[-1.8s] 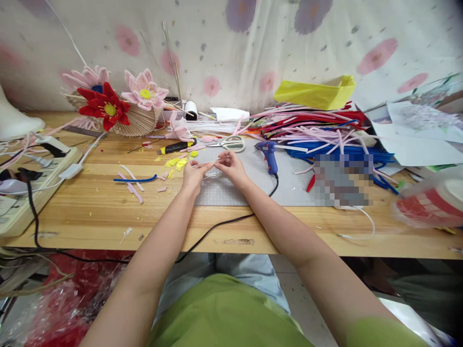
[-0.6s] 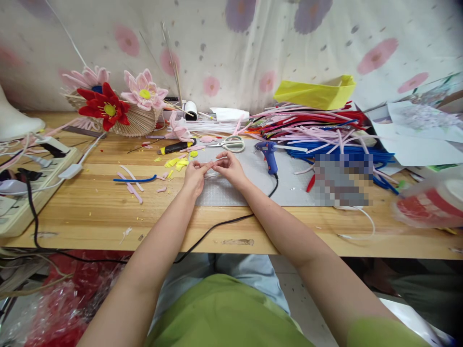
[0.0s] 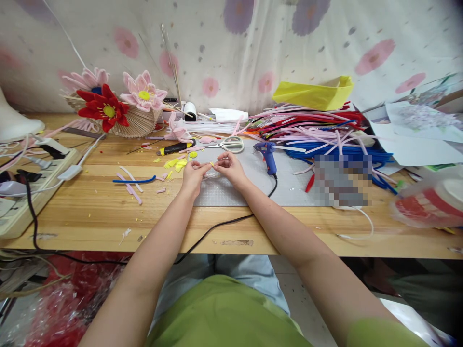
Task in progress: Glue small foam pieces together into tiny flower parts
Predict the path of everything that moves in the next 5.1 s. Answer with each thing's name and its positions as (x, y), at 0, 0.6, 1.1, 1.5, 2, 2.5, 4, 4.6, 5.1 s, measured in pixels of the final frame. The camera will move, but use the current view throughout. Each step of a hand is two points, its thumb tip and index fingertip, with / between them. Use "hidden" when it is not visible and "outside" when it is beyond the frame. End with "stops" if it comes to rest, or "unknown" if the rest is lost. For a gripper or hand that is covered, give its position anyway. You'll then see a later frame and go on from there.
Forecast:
right hand: (212, 167)/(220, 159) (230, 162)/(235, 157) (213, 165)/(219, 159) (214, 166)/(220, 159) (214, 167)/(220, 160) (216, 164)/(221, 160) (213, 166)/(219, 159) (227, 165)/(231, 159) (267, 155)/(273, 157)

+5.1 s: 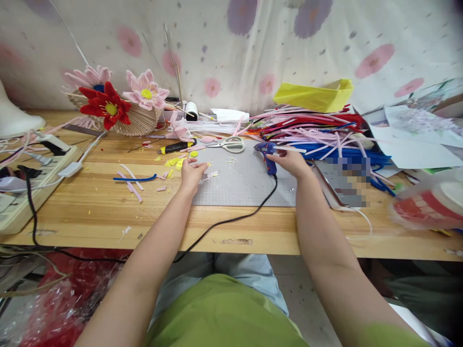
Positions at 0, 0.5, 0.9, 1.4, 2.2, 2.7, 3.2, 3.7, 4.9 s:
blue hot glue gun: (268, 153) (271, 143) (237, 163) (236, 164) (236, 163) (236, 164) (236, 164) (238, 161) (272, 149)
right hand: (267, 155)/(274, 157) (257, 150)/(257, 151) (229, 170)/(233, 173) (228, 171)/(233, 174) (228, 170)/(233, 173) (228, 170)/(232, 172) (228, 170)/(233, 174) (229, 168)/(233, 171) (263, 153)/(270, 154)

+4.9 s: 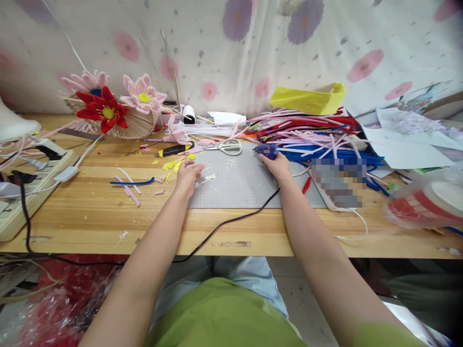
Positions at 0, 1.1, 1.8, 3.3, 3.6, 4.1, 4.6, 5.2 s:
tiny yellow and white foam flower part: (204, 166) (216, 175) (205, 168) (210, 165) (202, 162) (200, 162) (210, 170) (213, 171)
left hand: (204, 165)/(193, 163) (218, 172)/(207, 165) (206, 170)/(202, 162) (213, 162)/(210, 164) (203, 158)/(200, 160) (202, 160)/(201, 161) (211, 169)/(207, 162) (214, 172)/(201, 156)
right hand: (259, 156)/(266, 156) (215, 177)/(223, 170) (219, 182)/(217, 178) (215, 183)/(216, 175) (220, 175)/(223, 169) (226, 173)/(226, 164) (214, 168)/(210, 168) (213, 167)/(214, 159)

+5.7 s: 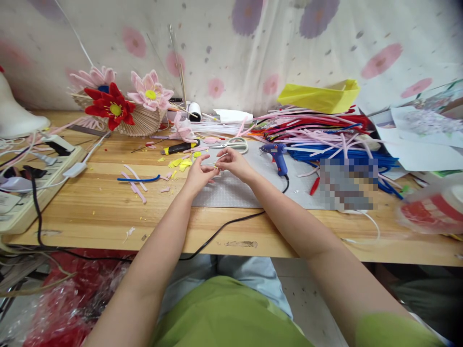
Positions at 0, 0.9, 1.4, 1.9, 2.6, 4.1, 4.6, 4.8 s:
tiny yellow and white foam flower part: (218, 168) (214, 165) (204, 164) (210, 165) (209, 165) (203, 162) (211, 166) (212, 166)
left hand: (220, 170)/(211, 156) (217, 168)/(214, 169) (205, 163)/(205, 165) (211, 167)/(210, 167) (211, 168)/(211, 170) (204, 164)/(204, 163) (211, 169)/(211, 167) (212, 169)/(211, 168)
right hand: (215, 166)/(219, 157) (214, 163)/(217, 154) (217, 165)/(210, 159) (215, 166)/(205, 157) (210, 166)/(207, 155) (219, 164)/(212, 158) stops

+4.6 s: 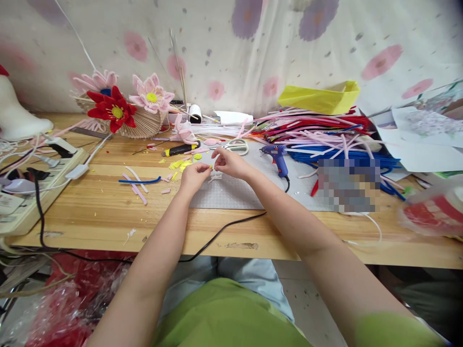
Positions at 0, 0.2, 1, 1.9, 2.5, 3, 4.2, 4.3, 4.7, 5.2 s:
white-handled scissors: (229, 147) (229, 147) (229, 147) (229, 147) (229, 147) (229, 147) (225, 167) (225, 168) (226, 168) (228, 161)
right hand: (217, 169)/(213, 160) (216, 169)/(212, 159) (211, 165)/(214, 157) (211, 167)/(213, 162) (216, 157)/(217, 154) (239, 147)/(235, 145) (220, 177)/(229, 169) (220, 177)/(230, 169) (220, 175)/(231, 169) (222, 167)/(232, 162)

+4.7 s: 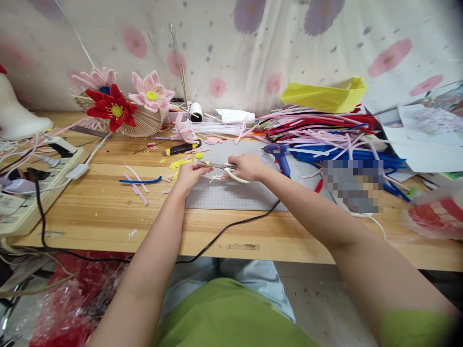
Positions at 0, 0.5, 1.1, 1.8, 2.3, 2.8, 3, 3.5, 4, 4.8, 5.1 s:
white-handled scissors: (227, 168) (229, 161) (229, 165) (229, 165) (230, 160) (233, 142) (233, 143) (235, 146) stops
tiny yellow and white foam flower part: (207, 164) (207, 166) (206, 166) (206, 166) (208, 166) (209, 169) (209, 169) (214, 170) stops
left hand: (213, 168)/(211, 166) (213, 166)/(211, 167) (215, 170)/(212, 167) (212, 170)/(211, 168) (213, 167)/(210, 168) (208, 168)/(208, 168) (208, 167)/(208, 167) (217, 169)/(215, 171) (221, 173)/(219, 174) stops
right hand: (222, 175)/(232, 168) (223, 167)/(234, 162) (227, 173)/(234, 164) (228, 172)/(237, 164) (228, 165)/(238, 160) (243, 149)/(239, 144) (243, 148)/(240, 143) (215, 164)/(215, 157) (212, 167)/(218, 161) (218, 166)/(222, 160) (228, 156)/(234, 152)

